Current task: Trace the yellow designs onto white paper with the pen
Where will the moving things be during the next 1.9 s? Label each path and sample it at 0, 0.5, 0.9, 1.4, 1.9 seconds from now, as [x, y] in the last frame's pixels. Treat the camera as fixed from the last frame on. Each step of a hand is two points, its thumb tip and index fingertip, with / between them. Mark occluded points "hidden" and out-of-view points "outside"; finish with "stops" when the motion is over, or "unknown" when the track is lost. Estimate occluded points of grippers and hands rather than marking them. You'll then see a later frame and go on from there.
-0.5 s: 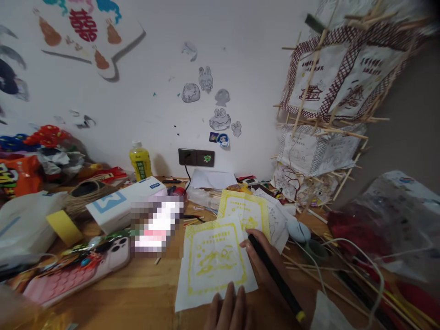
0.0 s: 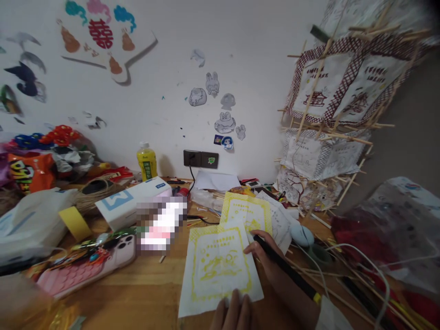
black pen with yellow end: [285, 267] [287, 276] [279, 264] [273, 251] [269, 253]
white tracing paper with yellow design: [219, 267] [207, 264] [206, 268] [207, 266] [209, 265]
right hand: [254, 241]/[248, 237] [255, 248]/[250, 239] [250, 256]/[248, 249] [251, 250]/[247, 258] [245, 257]/[241, 255]

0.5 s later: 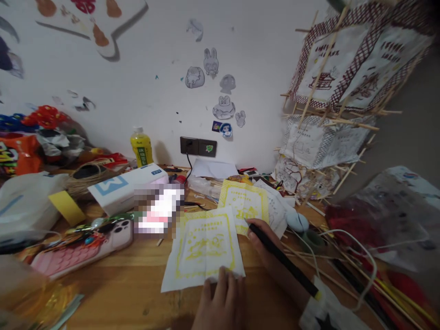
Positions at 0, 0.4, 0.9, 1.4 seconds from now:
black pen with yellow end: [282, 258] [275, 248] [270, 236] [265, 238]
left hand: [239, 301]/[242, 278] [244, 306]/[239, 288] unknown
right hand: [252, 233]/[247, 224] [246, 240]/[245, 234] [248, 234]/[244, 242] [242, 241]/[238, 240]

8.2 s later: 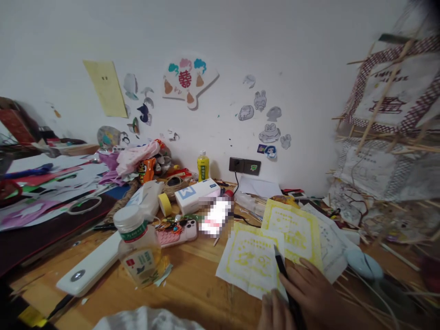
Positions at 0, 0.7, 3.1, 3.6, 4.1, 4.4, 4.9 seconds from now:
black pen with yellow end: [289, 289] [303, 299] hidden [325, 275] [324, 259] [318, 257] [315, 262]
white tracing paper with yellow design: [256, 264] [260, 267] [254, 275] [249, 284] [244, 278] stops
right hand: [293, 283]/[278, 279] [292, 278]/[279, 270] unknown

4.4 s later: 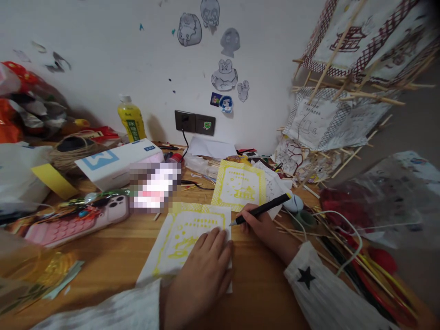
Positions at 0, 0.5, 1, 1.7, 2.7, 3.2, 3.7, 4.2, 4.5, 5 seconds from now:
right hand: [240, 211]/[238, 220] [235, 216]/[234, 221] [236, 215]/[236, 220] [238, 214]/[236, 221] [239, 216]/[236, 223] [236, 217]/[236, 227] [238, 216]/[235, 224] [237, 216]/[238, 226] stops

